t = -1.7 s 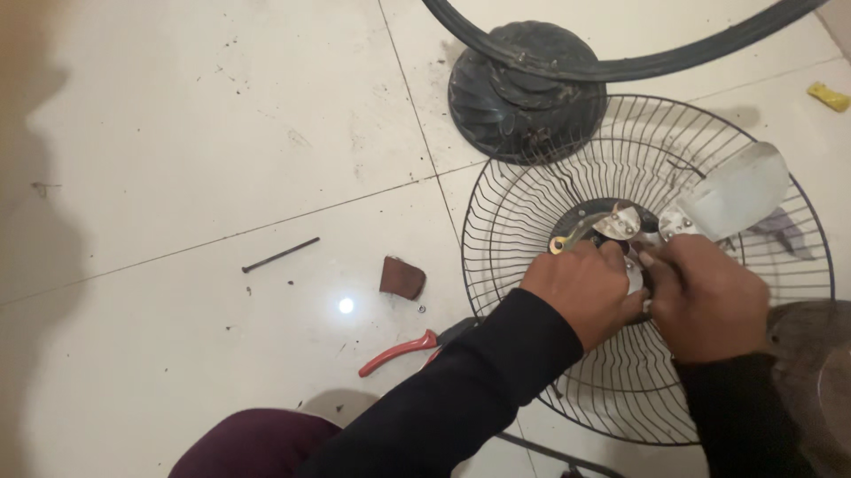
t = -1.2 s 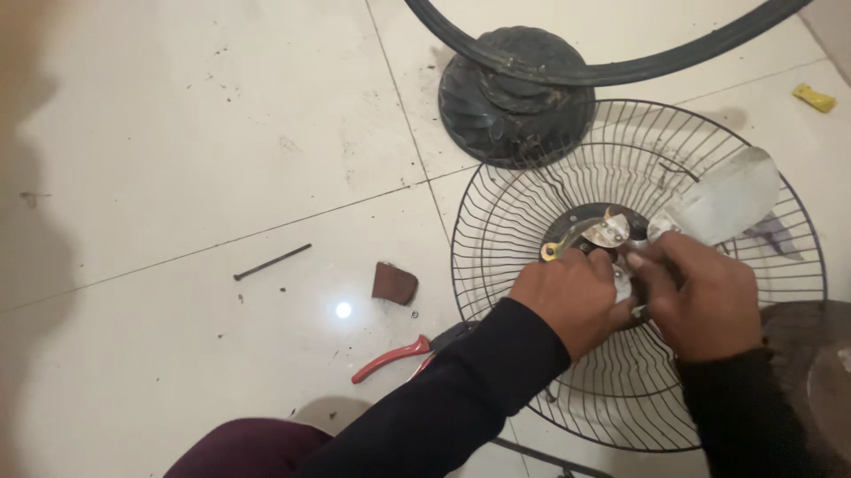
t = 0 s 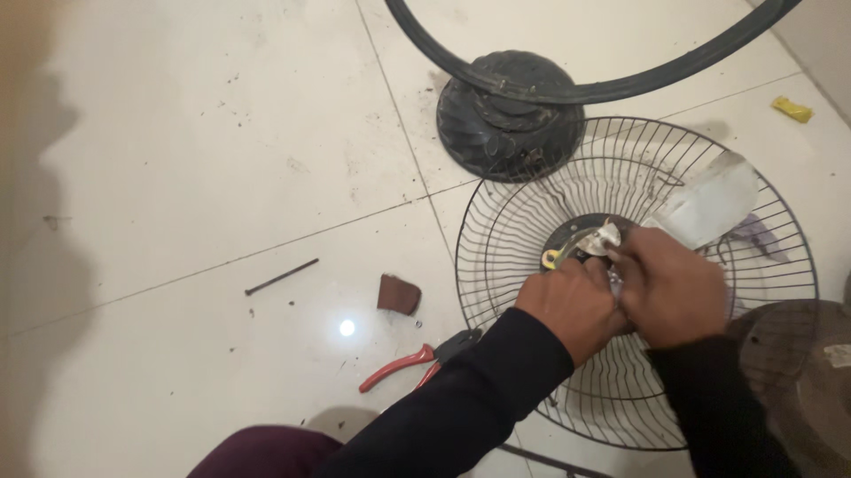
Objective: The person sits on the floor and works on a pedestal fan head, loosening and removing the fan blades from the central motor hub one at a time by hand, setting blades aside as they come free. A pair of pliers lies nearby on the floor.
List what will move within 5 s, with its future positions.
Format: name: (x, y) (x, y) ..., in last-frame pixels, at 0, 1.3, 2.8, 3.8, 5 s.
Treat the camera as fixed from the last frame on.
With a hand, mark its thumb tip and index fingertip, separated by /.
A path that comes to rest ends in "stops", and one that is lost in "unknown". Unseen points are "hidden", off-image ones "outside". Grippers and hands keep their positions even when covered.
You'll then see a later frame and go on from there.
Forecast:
left hand: (634, 319)/(592, 282) (627, 311)/(581, 283) (598, 311)/(561, 255) (593, 280)/(587, 282) (594, 279)/(588, 288)
right hand: (617, 258)/(631, 260) (678, 292)/(683, 277) (690, 318)/(684, 313) (630, 296)/(636, 286) (613, 261)/(622, 259)

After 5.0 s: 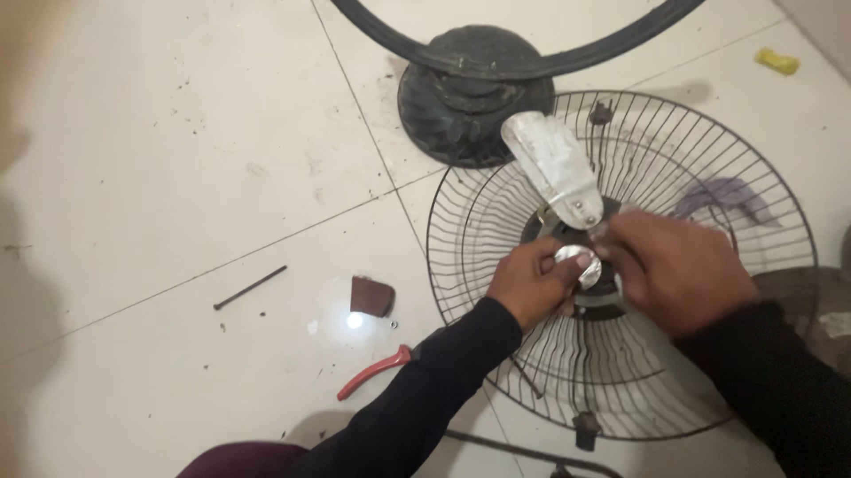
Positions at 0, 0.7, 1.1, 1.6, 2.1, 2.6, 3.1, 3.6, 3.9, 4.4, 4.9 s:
silver metal fan blade assembly: (600, 240) (595, 231) (587, 226) (604, 231) (599, 232) (604, 228) (607, 227) (609, 224) (610, 226) (610, 223) (617, 225)
left hand: (581, 260)/(575, 269) (581, 248)/(579, 252) (576, 247)/(574, 252) (589, 248)/(584, 252) (589, 250)/(582, 246) (593, 247)/(593, 253) (598, 245)/(594, 250) stops
right hand: (593, 242)/(604, 238) (606, 236)/(613, 235) (594, 230)/(604, 230) (613, 248)/(613, 235) (594, 235)/(598, 227) (593, 234)/(609, 233) (616, 238)/(614, 224) (621, 221)/(631, 215) (617, 229)/(621, 222) (619, 230)/(631, 228) (623, 231)/(633, 223)

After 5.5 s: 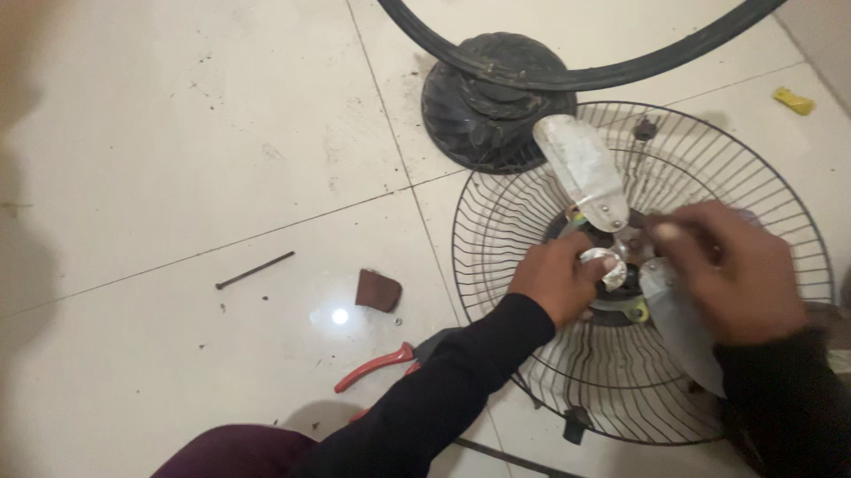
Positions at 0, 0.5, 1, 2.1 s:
left hand: (613, 263)/(595, 262) (605, 265)/(567, 245) (612, 265)/(599, 257) (624, 263)/(603, 253)
right hand: (664, 228)/(665, 222) (637, 252)/(642, 235) (629, 248)/(645, 246) (646, 242)/(656, 240)

